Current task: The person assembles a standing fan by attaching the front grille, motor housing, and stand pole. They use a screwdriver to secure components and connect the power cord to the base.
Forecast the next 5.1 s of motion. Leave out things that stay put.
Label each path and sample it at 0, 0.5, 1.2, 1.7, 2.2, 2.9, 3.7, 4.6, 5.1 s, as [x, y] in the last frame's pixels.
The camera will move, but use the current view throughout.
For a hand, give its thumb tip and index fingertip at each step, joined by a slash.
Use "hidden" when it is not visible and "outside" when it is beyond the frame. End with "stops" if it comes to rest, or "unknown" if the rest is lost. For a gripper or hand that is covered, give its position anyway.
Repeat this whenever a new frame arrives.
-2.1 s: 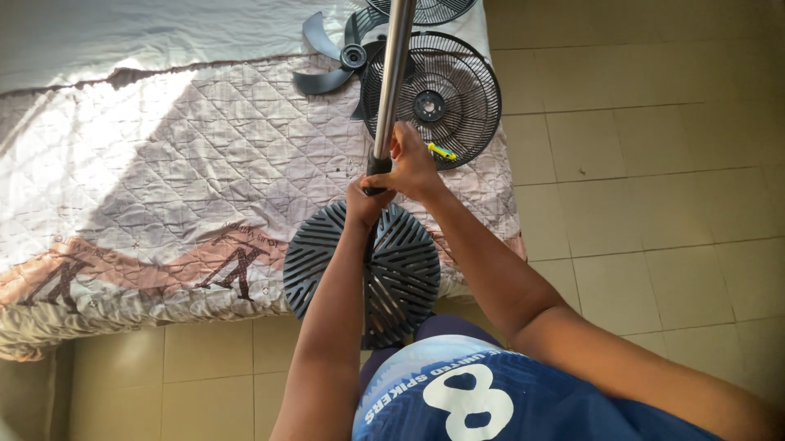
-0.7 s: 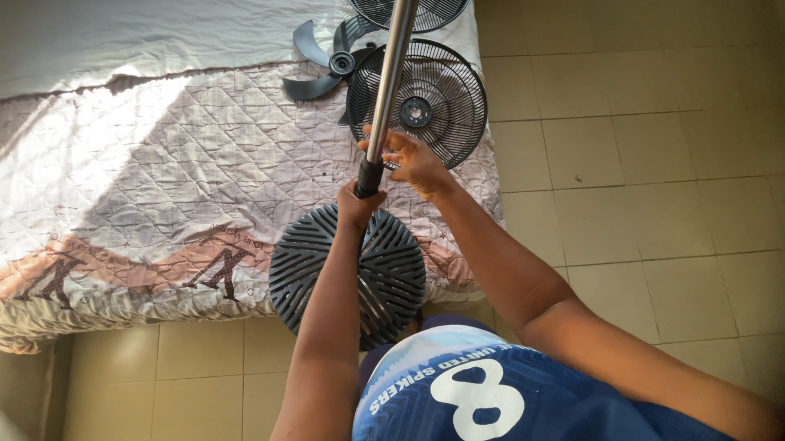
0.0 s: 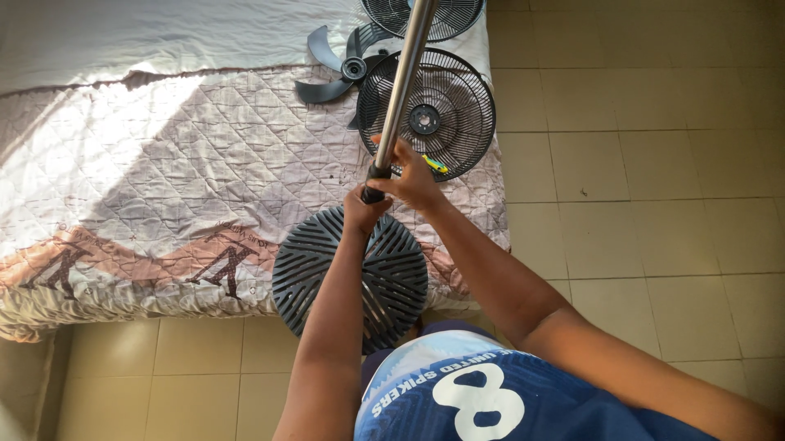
left hand: [390, 200]/[383, 194] [392, 199]/[383, 197] [395, 193]/[385, 189] [396, 194]/[386, 194] [395, 194]/[387, 191] [395, 192]/[386, 188] [390, 184]/[385, 181] stops
right hand: [369, 186]/[373, 138] outside [372, 121]/[377, 129] [387, 95]/[382, 110] [388, 168]/[377, 132] [404, 149]/[414, 130] [352, 164]/[368, 161] [358, 167]/[367, 158] [355, 175]/[363, 163]

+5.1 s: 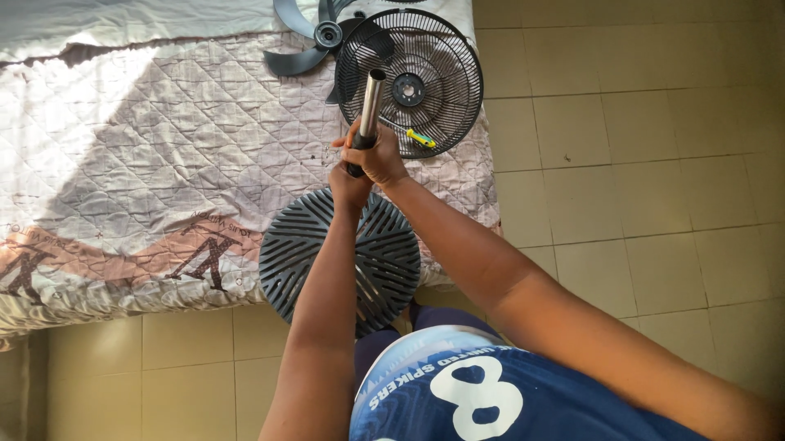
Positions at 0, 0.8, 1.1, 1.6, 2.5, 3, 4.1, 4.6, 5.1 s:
black and chrome fan pole: [359, 157] [358, 160] [360, 162] [360, 194] [308, 188] hidden hidden hidden hidden
round black slotted fan base: [340, 262] [340, 262] [340, 262] [345, 288] [134, 204] [317, 183] [387, 176] [394, 202] [403, 208]
metal L-shaped bolt with washer: hidden hidden hidden hidden hidden [305, 155] [372, 147] [387, 177] [393, 174]
left hand: [374, 163]/[364, 163] [376, 170]/[365, 158] [373, 163]/[366, 162] [340, 219]/[352, 234] [289, 176]/[223, 186] [344, 216]/[322, 201] [172, 250]/[195, 198] [405, 268]/[361, 212] [414, 281]/[379, 221]
right hand: [341, 155]/[349, 142] [344, 170]/[347, 151] [341, 162]/[349, 149] [346, 182]/[353, 183] [401, 169]/[384, 195] [505, 68]/[466, 67] [519, 106]/[502, 102] [518, 129]/[547, 82] [403, 201]/[416, 171]

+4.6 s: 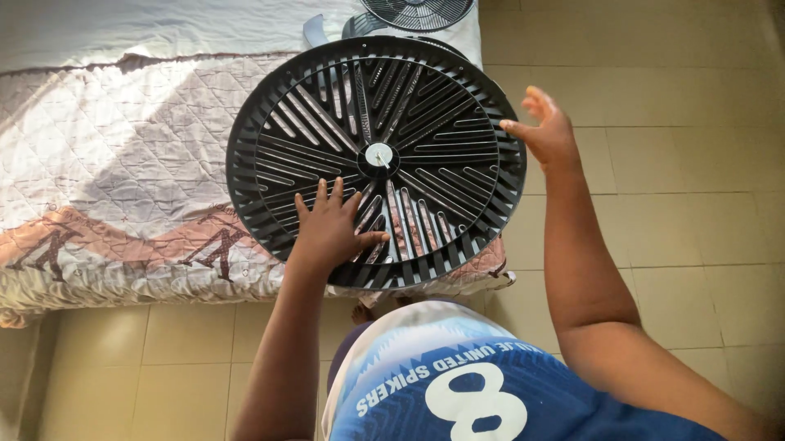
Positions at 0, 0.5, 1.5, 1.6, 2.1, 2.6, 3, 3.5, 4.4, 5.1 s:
round black slotted fan base: [377, 162] [385, 172] [414, 178] [417, 177] [412, 171] [408, 171] [407, 170] [404, 171] [402, 171] [398, 175]
metal L-shaped bolt with washer: [379, 156] [390, 164] [413, 173] [418, 176] [410, 167] [405, 165] [403, 164] [398, 166] stops
left hand: [390, 238]/[357, 190] [400, 254]/[373, 202] [395, 268]/[392, 206] [398, 265]/[394, 203] [396, 259]/[390, 200] [395, 257]/[387, 200] [395, 256]/[383, 199] [394, 259]/[381, 202] [396, 259]/[379, 204] [395, 262]/[377, 207]
right hand: [500, 121]/[526, 83] [397, 187]/[412, 164] [393, 167]/[409, 150] [397, 179]/[403, 162] [431, 175]/[425, 174] [429, 165]/[420, 174] [427, 163]/[407, 173] [424, 169]/[419, 175] [434, 154]/[411, 165] [425, 169]/[401, 172]

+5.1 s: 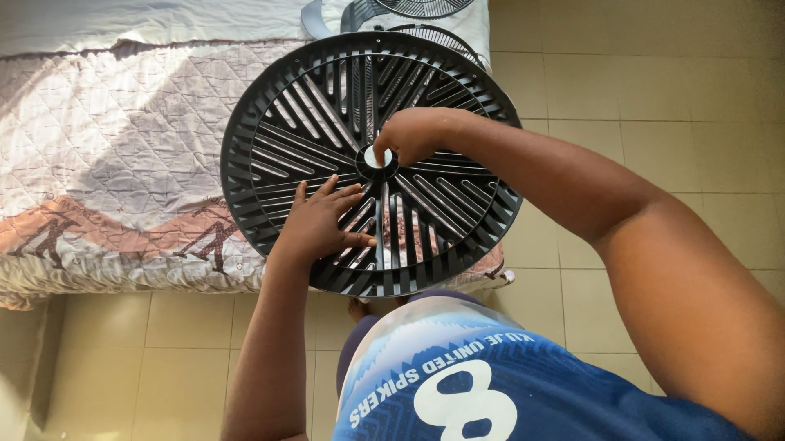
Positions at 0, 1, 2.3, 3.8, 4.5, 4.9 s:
black and chrome fan pole: hidden hidden hidden [304, 248] [302, 252] [284, 227]
round black slotted fan base: [373, 163] [370, 163] [344, 159] [305, 190] [307, 194] [281, 163]
metal L-shaped bolt with washer: [378, 156] [374, 153] [369, 146] [375, 181] [371, 173] [369, 168]
left hand: [375, 252]/[359, 195] [373, 253]/[356, 196] [351, 258]/[349, 200] [296, 239]/[319, 217] [294, 236]/[316, 222] [278, 171]/[287, 157]
right hand: [408, 155]/[384, 159] [387, 157]/[378, 142] [375, 156]/[377, 137] [375, 176]/[378, 175] [343, 151]/[345, 156] [335, 205]/[315, 187]

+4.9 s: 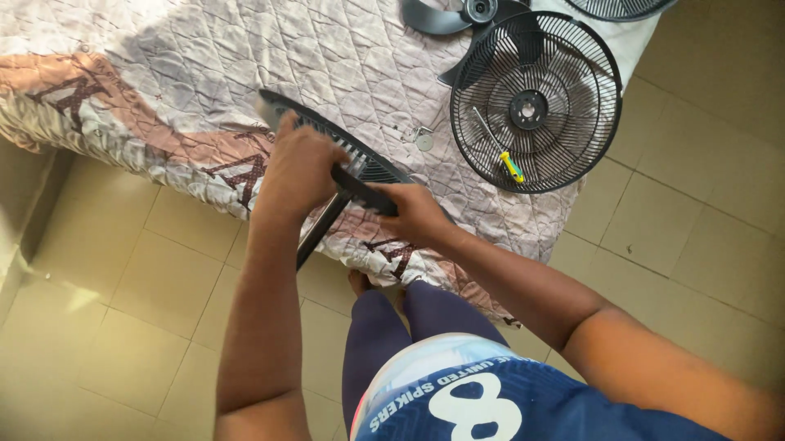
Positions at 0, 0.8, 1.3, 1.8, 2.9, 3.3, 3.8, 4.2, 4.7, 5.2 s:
black and chrome fan pole: [316, 233] [280, 119] [381, 163] [379, 153] [393, 136] [406, 139] [426, 147] [442, 151] [439, 151] [431, 147]
round black slotted fan base: [337, 149] [346, 241] [377, 268] [375, 250] [393, 250] [399, 251] [396, 252] [394, 254] [396, 255] [400, 260]
left hand: [332, 166]/[349, 154] [337, 171]/[326, 177] [375, 220]/[376, 207] [386, 274]/[350, 229] [401, 265]/[374, 218] [403, 269]/[383, 220] [405, 272]/[393, 220] [407, 277]/[397, 221] stops
right hand: [380, 220]/[364, 185] [434, 233]/[466, 206] [367, 221]/[366, 202] [359, 210]/[366, 200] [370, 195]/[382, 189] [381, 196]/[392, 187] [394, 198]/[403, 190] [411, 208]/[414, 200] [411, 210]/[415, 199] [407, 213]/[411, 202]

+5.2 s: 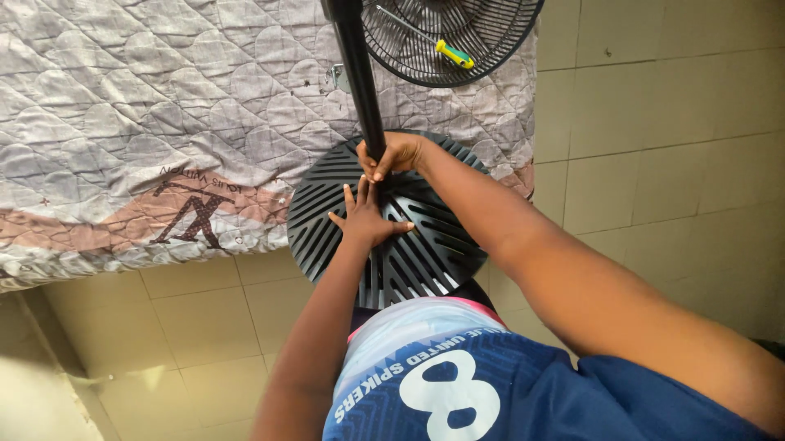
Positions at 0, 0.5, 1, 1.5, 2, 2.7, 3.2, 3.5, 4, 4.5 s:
black and chrome fan pole: [361, 83] [352, 80] [342, 73] [356, 71] [344, 79] [342, 82] [343, 80] [333, 84] [338, 89] [342, 89]
left hand: [410, 229]/[368, 177] [408, 222]/[364, 168] [412, 223]/[365, 170] [409, 226]/[366, 170] [410, 226]/[364, 174] [410, 235]/[364, 180] [413, 231]/[365, 181] [424, 221]/[357, 183] stops
right hand: [373, 176]/[370, 159] [366, 165]/[365, 153] [363, 170]/[363, 158] [370, 172]/[367, 158] [367, 178]/[364, 164] [362, 183]/[360, 167] [367, 184]/[364, 169] [349, 176]/[356, 164] stops

